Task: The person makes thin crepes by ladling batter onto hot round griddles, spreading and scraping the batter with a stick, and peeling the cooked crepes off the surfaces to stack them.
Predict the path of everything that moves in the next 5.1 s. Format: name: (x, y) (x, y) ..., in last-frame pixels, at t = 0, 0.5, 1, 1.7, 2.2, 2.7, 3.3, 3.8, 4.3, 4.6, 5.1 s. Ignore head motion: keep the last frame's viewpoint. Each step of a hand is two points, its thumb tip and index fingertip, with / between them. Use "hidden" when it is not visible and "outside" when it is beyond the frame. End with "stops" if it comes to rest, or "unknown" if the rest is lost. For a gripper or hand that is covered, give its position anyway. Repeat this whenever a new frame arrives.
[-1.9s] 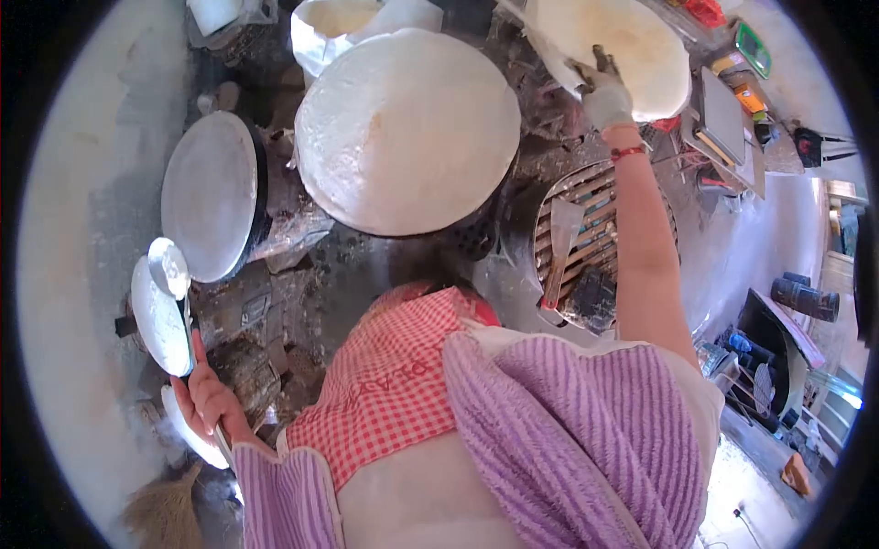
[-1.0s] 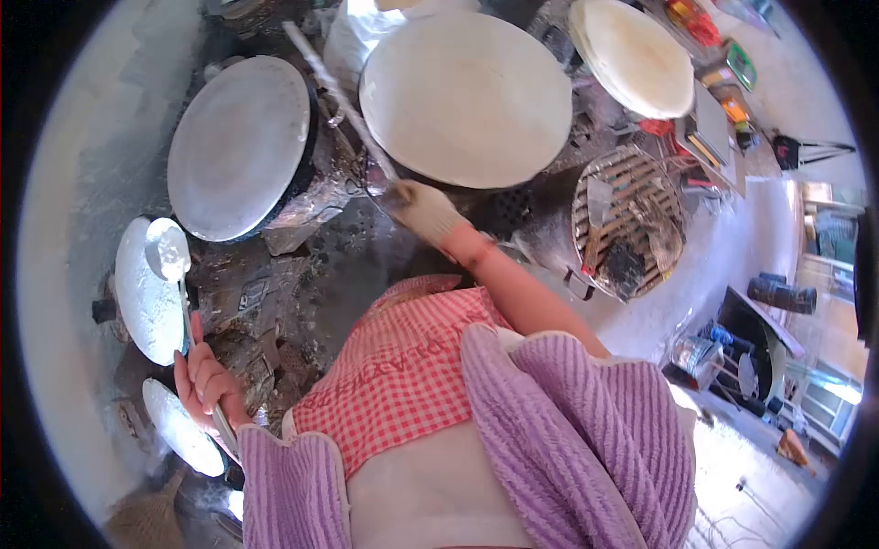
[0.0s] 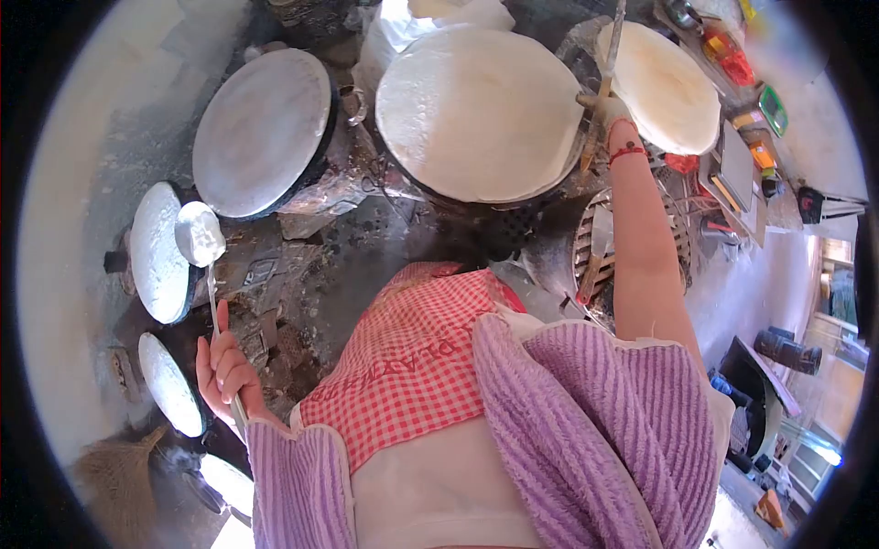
metal ladle: (210, 281) (182, 301) (217, 292) (250, 301) (277, 507) outside (388, 512) outside outside outside (358, 544)
long flat spreader stick: (607, 75) (617, 31) (721, 19) (611, 67) (469, 79) (343, 538) (357, 520) outside outside (363, 544) (267, 469)
thin round cooked crepe: (479, 115) (488, 104) (589, 71) (667, 88) stops
left hand: (198, 340)/(223, 302) (178, 354)/(192, 320) (211, 339)/(229, 310) (251, 374)/(267, 328) (303, 501)/(292, 481) outside (391, 512)/(398, 507) outside outside outside (371, 546)/(372, 538)
right hand: (576, 93)/(589, 98) (576, 67)/(589, 58) (696, 17)/(699, 7) (665, 128)/(660, 112) (538, 155)/(534, 133) (349, 540)/(340, 526) (359, 525)/(354, 515) outside outside (345, 539)/(344, 526) (316, 480)/(296, 465)

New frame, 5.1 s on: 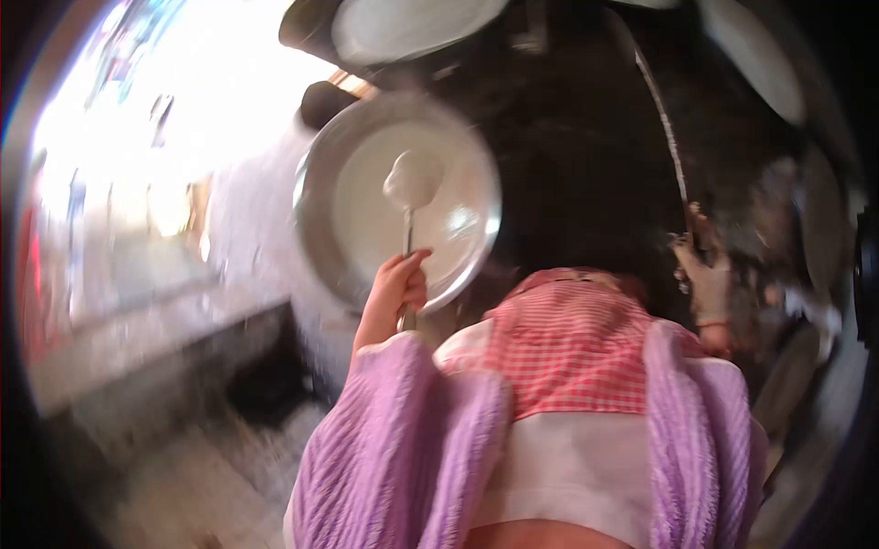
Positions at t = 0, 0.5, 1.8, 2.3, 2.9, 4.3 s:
metal ladle: (409, 224) (838, 220) hidden hidden hidden hidden
long flat spreader stick: (670, 144) (816, 296) (836, 233) (839, 212) (841, 234) (836, 207)
left hand: (417, 253)/(429, 252) (827, 226)/(820, 228) unknown
right hand: (679, 243)/(691, 211) (789, 326)/(789, 319) (821, 237)/(820, 242) (829, 226)/(825, 229) (830, 249)/(825, 249) (827, 240)/(822, 234)

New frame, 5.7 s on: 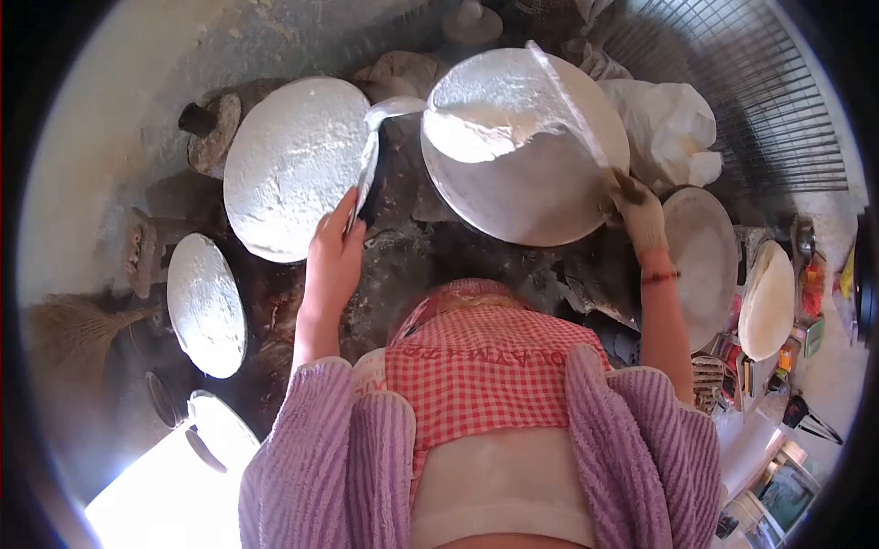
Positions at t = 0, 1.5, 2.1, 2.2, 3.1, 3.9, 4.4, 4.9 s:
metal ladle: (371, 144) (240, 300) (321, 303) (327, 301) (462, 211) (441, 236) (702, 293) (733, 337)
long flat spreader stick: (577, 121) (565, 233) (611, 209) (601, 197) (551, 216) (577, 280) (590, 316) (711, 368)
left hand: (356, 227)/(349, 194) (261, 327)/(269, 304) (344, 345)/(352, 314) (348, 344)/(357, 313) (457, 243)/(469, 235) (406, 266)/(455, 257) (680, 304)/(689, 299) (728, 348)/(722, 343)
right hand: (605, 198)/(603, 180) (568, 283)/(562, 279) (612, 241)/(605, 245) (600, 223)/(592, 229) (559, 289)/(559, 268) (556, 277)/(561, 260) (590, 368)/(599, 343) (676, 406)/(686, 396)

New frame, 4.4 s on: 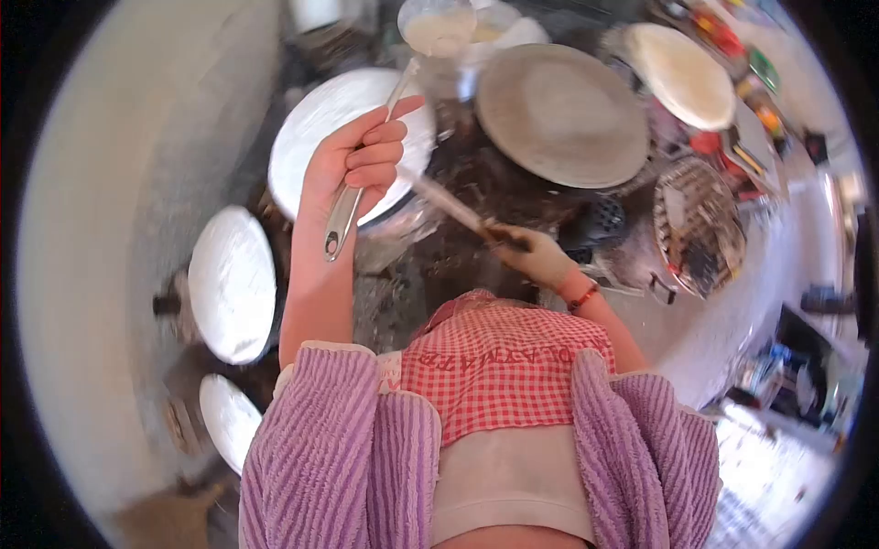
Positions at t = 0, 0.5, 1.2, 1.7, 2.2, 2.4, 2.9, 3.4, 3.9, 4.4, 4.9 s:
metal ladle: (402, 85) (635, 107) (439, 75) (323, 121) (315, 143) (321, 142) (362, 149) (352, 158) (362, 129) (346, 121) (474, 115)
long flat spreader stick: (453, 209) (661, 156) (643, 115) (608, 103) (568, 94) (625, 102) (617, 89) (593, 85) (563, 106) (592, 99) (602, 96)
left hand: (377, 111)/(420, 101) (640, 119)/(636, 123) (444, 120)/(446, 114) (352, 160)/(353, 147) (353, 176)/(352, 161) (371, 176)/(364, 161) (428, 191)/(409, 177) (418, 196)/(398, 182) (413, 161)/(400, 151) (393, 153)/(387, 145) (485, 177)/(465, 151)
right hand: (501, 248)/(492, 223) (665, 220)/(668, 203) (641, 153)/(641, 143) (593, 130)/(595, 126) (585, 131)/(583, 127) (631, 126)/(625, 125) (636, 113)/(628, 103) (622, 100)/(607, 86) (615, 140)/(602, 127) (623, 126)/(606, 112) (643, 139)/(634, 126)

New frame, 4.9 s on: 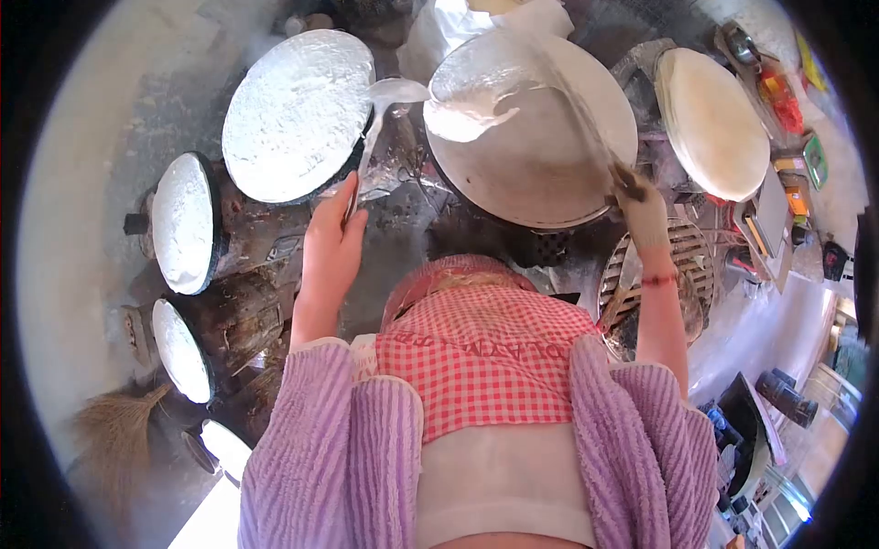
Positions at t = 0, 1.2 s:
metal ladle: (372, 133) (222, 296)
long flat spreader stick: (584, 121) (438, 187)
left hand: (362, 213)/(350, 176) (242, 329)/(254, 310)
right hand: (614, 191)/(611, 169) (432, 219)/(422, 219)

